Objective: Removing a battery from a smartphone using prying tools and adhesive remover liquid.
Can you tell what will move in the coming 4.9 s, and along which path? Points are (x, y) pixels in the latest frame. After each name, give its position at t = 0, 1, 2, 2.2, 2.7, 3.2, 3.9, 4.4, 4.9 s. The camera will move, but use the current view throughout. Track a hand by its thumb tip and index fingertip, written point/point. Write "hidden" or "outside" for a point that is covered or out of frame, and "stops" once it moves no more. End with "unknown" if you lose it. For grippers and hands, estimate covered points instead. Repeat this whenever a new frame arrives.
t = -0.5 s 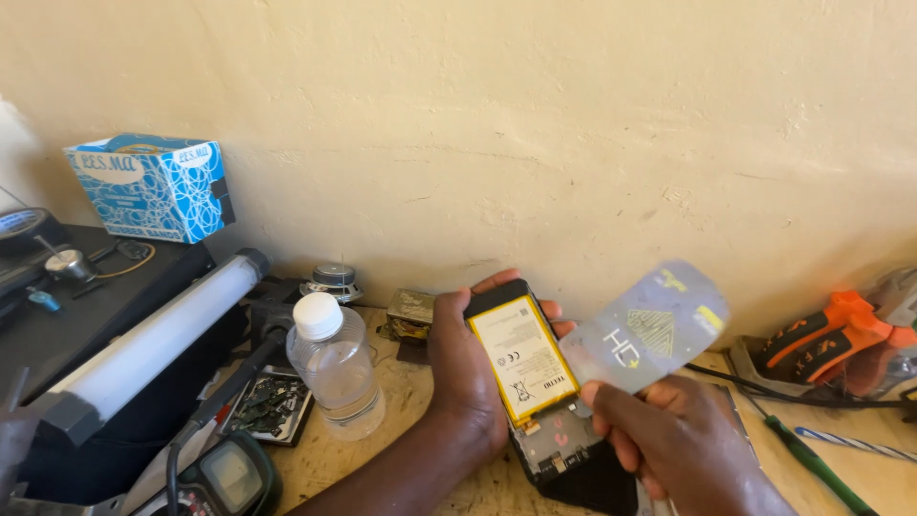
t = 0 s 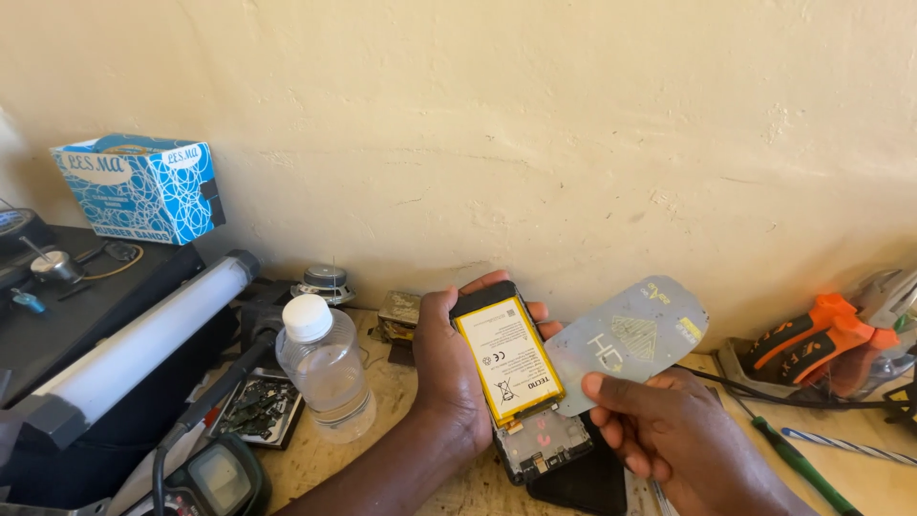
opened smartphone with yellow-edged battery: (521, 381) (524, 377) (518, 381) (518, 379) (528, 383) (529, 387) (542, 402) (550, 406) (553, 409)
gray plastic prying card: (626, 341) (629, 336) (634, 358) (637, 359) (641, 342) (632, 333) (634, 356) (621, 355) (618, 360)
left hand: (455, 293)/(505, 277) (457, 290)/(504, 271) (458, 295)/(507, 275) (455, 293)/(507, 275) (467, 294)/(517, 277) (473, 293)/(523, 281) (484, 308)/(536, 294) (488, 310)/(545, 298) (495, 312)/(549, 301)
right hand: (586, 375)/(602, 429) (575, 375)/(595, 432) (569, 388)/(597, 439) (569, 387)/(596, 441) (581, 382)/(593, 412) (585, 373)/(600, 422) (573, 367)/(565, 334) (575, 362)/(566, 344) (584, 364)/(580, 386)

